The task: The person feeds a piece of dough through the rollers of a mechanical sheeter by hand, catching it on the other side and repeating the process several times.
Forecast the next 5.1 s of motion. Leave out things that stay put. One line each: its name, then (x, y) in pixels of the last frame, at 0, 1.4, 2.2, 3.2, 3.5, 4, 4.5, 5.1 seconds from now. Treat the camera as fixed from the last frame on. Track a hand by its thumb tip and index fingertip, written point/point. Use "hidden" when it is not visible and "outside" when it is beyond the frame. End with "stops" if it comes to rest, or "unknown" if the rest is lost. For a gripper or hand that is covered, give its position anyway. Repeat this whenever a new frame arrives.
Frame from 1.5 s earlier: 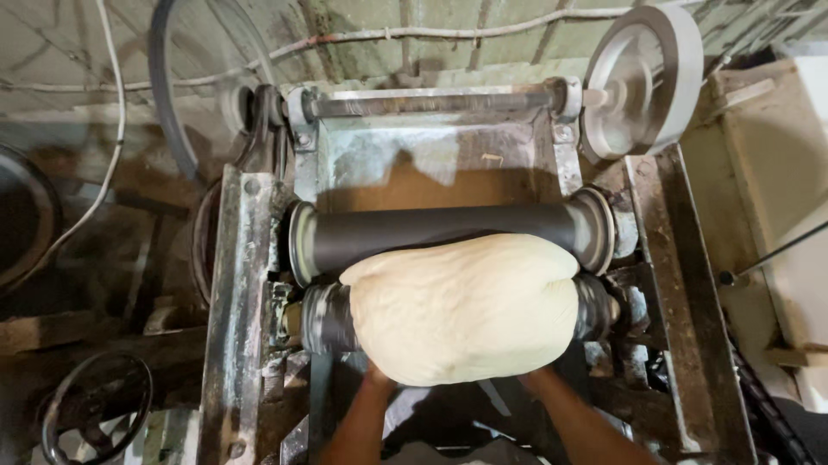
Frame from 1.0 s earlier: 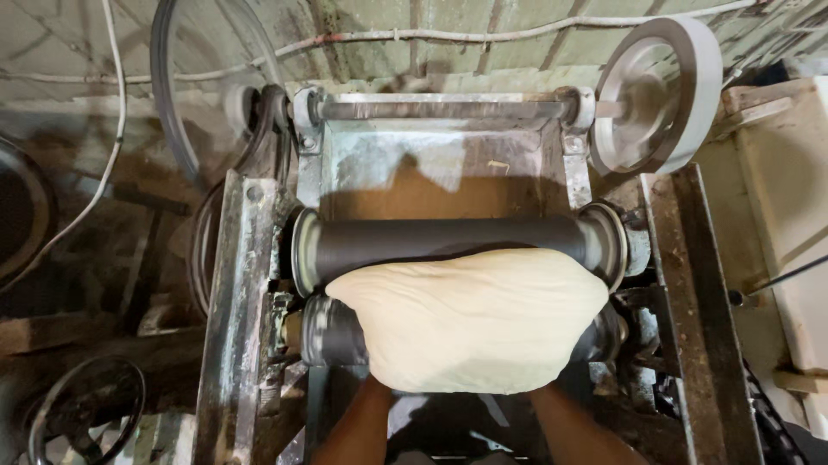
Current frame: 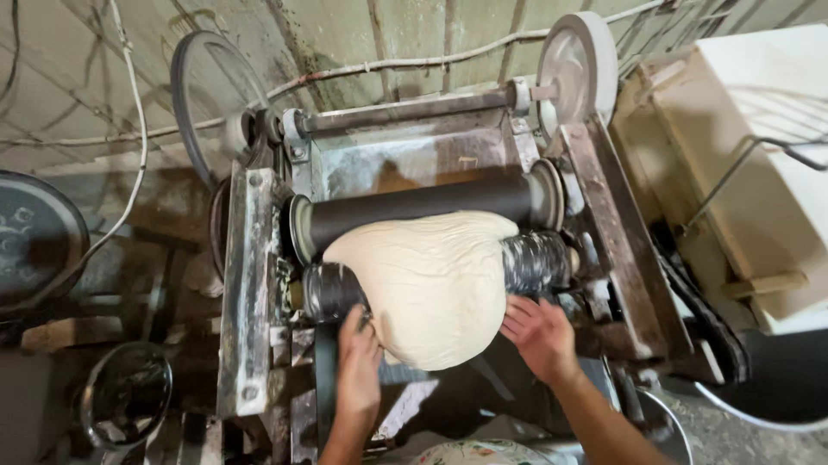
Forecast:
pale lump of dough: (430, 287) (434, 307) (420, 292) (432, 295) (432, 296) (431, 279) (441, 296) (436, 292)
left hand: (357, 330)/(362, 306) (382, 335)/(394, 339) (325, 316)/(318, 308) (377, 319)/(381, 324) (376, 330)/(376, 339) (383, 303)/(380, 303) (352, 338)/(349, 338) (385, 280)/(391, 284)
right hand: (544, 301)/(506, 299) (484, 333)/(472, 334) (553, 292)/(519, 290) (474, 338)/(468, 347) (479, 349)/(474, 356) (490, 292)/(491, 317) (519, 292)/(507, 305) (484, 294)/(476, 302)

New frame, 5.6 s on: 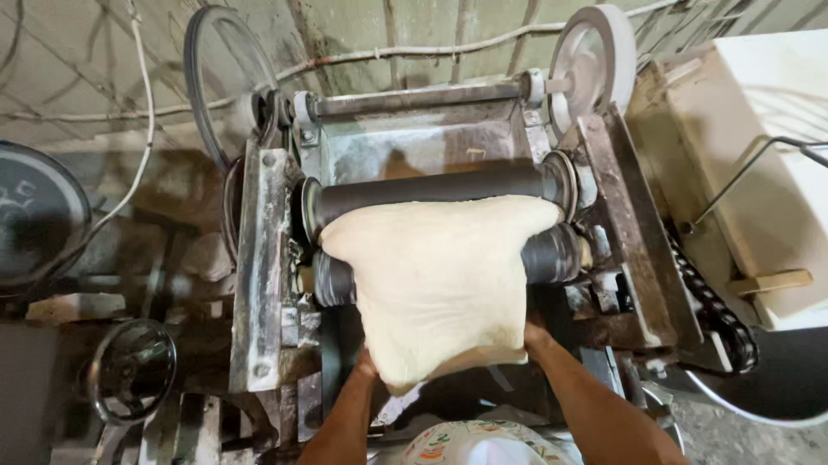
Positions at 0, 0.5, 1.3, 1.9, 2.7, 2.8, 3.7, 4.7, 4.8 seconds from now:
pale lump of dough: (440, 284) (436, 284) (442, 265) (432, 265) (446, 259) (447, 250) (445, 260) (448, 255) (445, 253)
left hand: (397, 315)/(418, 318) (367, 298)/(376, 300) (379, 269)/(394, 268) (359, 295)/(392, 282) (396, 253)/(415, 250) (401, 264)/(418, 258) (375, 331)/(390, 338) (372, 291)/(398, 276) (361, 311)/(374, 283)
right hand: (497, 313)/(487, 305) (517, 285)/(509, 289) (492, 253)/(478, 257) (527, 279)/(494, 271) (489, 264)/(476, 267) (495, 266)/(481, 264) (520, 305)/(509, 307) (555, 292)/(522, 285) (557, 299)/(529, 296)

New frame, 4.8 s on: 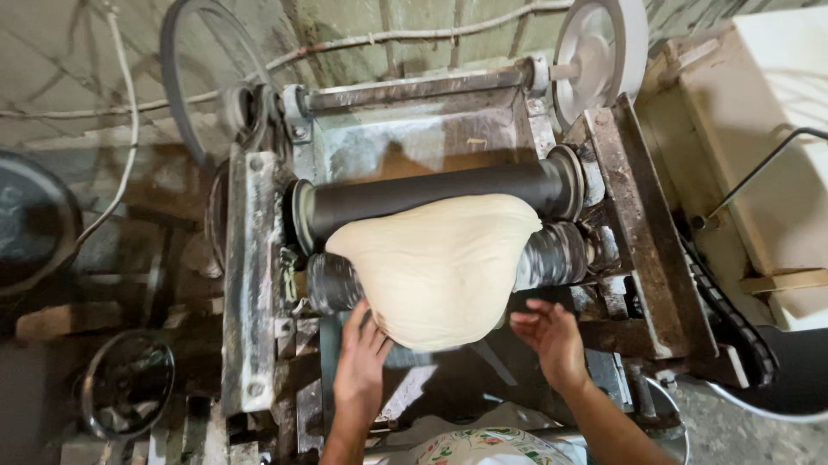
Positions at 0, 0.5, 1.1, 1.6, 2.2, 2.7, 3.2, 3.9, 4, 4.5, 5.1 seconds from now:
pale lump of dough: (437, 267) (429, 276) (435, 269) (444, 284) (449, 286) (445, 281) (438, 290) (436, 274) (438, 276) (444, 289) (446, 287)
left hand: (349, 339)/(363, 306) (395, 276)/(409, 273) (365, 310)/(391, 295) (342, 320)/(355, 322) (336, 270)/(349, 272) (370, 294)/(386, 294) (399, 328)/(412, 329) (371, 300)/(359, 304) (349, 323)/(342, 314) (381, 297)/(387, 300) (404, 345)/(413, 350)
right hand: (558, 308)/(529, 304) (475, 279)/(462, 282) (509, 281)/(486, 274) (497, 263)/(487, 267) (491, 261)/(480, 268) (482, 280)/(470, 288) (492, 321)/(479, 328) (552, 287)/(521, 289) (554, 298)/(530, 296) (482, 256)/(473, 263) (497, 320)/(485, 328)

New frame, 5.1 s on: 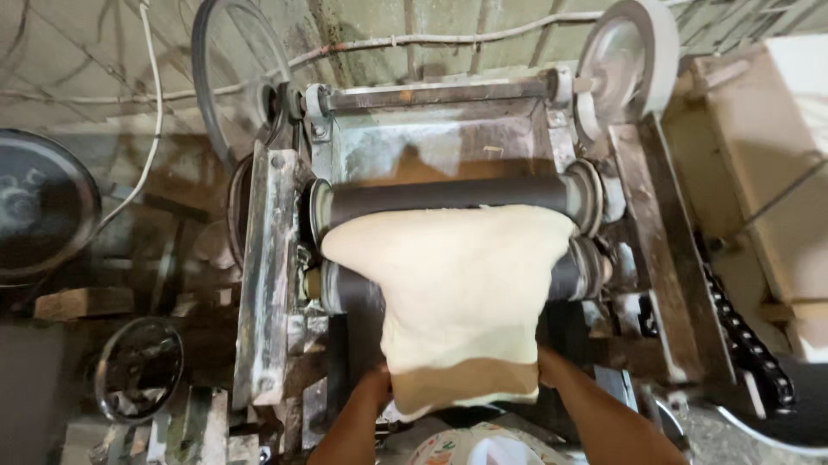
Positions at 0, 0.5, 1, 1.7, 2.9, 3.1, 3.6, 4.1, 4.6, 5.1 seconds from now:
pale lump of dough: (457, 300) (455, 299) (456, 271) (461, 282) (453, 275) (452, 267) (449, 275) (446, 284) (444, 276) (456, 285)
left hand: (411, 356)/(419, 362) (386, 329)/(406, 324) (351, 345)/(336, 318) (404, 307)/(416, 297) (402, 277)/(415, 279) (397, 287)/(412, 282) (346, 328)/(377, 311) (405, 278)/(419, 276) (361, 332)/(378, 320) (360, 277)/(363, 277)
right hand: (507, 337)/(494, 344) (548, 314)/(521, 307) (590, 320)/(564, 325) (511, 293)/(490, 292) (499, 272)/(482, 276) (509, 279)/(486, 276) (549, 311)/(532, 311) (498, 283)/(480, 286) (546, 320)/(515, 316) (496, 269)/(489, 278)

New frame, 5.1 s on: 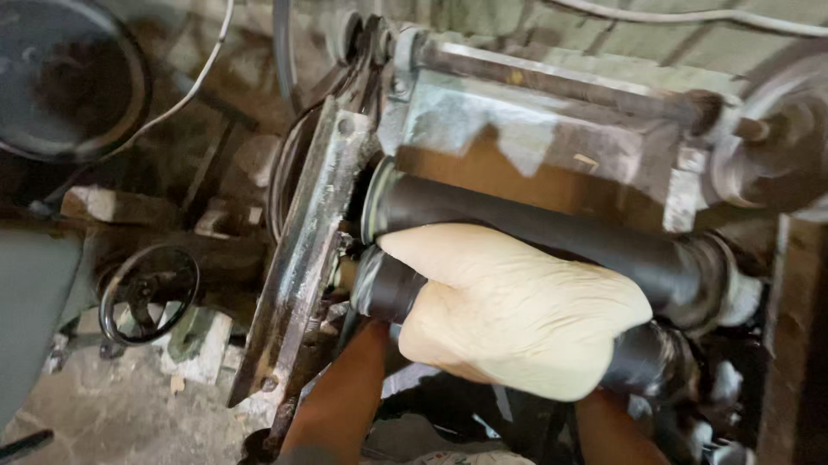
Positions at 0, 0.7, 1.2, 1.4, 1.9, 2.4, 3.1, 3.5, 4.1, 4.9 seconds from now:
pale lump of dough: (511, 310) (509, 333) (517, 357) (529, 390) (524, 329) (539, 313) (522, 332) (533, 356) (524, 308) (527, 382)
left hand: (409, 268)/(412, 265) (438, 345)/(442, 345) (436, 359)/(445, 359) (449, 390)/(460, 380) (391, 361)/(384, 339) (439, 264)/(451, 267) (441, 332)/(457, 327) (448, 353)/(427, 334) (460, 386)/(428, 332) (447, 398)/(474, 376)
right hand: (563, 307)/(549, 310) (533, 396)/(512, 396) (590, 423)/(571, 399) (645, 448)/(594, 408) (634, 403)/(617, 406) (583, 324)/(577, 326) (596, 397)/(571, 372) (623, 394)/(599, 378) (549, 380)/(569, 350) (632, 429)/(593, 388)

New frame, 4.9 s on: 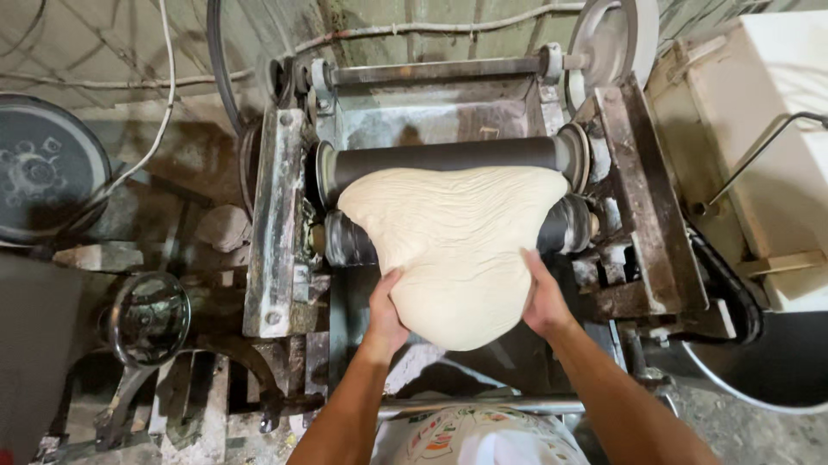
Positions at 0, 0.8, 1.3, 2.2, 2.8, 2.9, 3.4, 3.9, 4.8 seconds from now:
pale lump of dough: (455, 249) (459, 234) (456, 230) (451, 230) (439, 251) (438, 249) (456, 232) (446, 242) (445, 222)
left hand: (397, 271)/(418, 262) (410, 231)/(424, 233) (372, 267)/(391, 263) (399, 264)/(404, 259) (398, 248)/(409, 249) (396, 233)/(408, 233) (401, 257)/(421, 253) (378, 291)/(393, 304) (381, 254)/(402, 252)
right hand: (535, 252)/(507, 247) (503, 244)/(486, 247) (552, 272)/(538, 268) (501, 248)/(486, 247) (495, 264)/(481, 269) (490, 236)/(474, 240) (522, 243)/(500, 233) (524, 283)/(512, 287) (511, 242)/(492, 238)

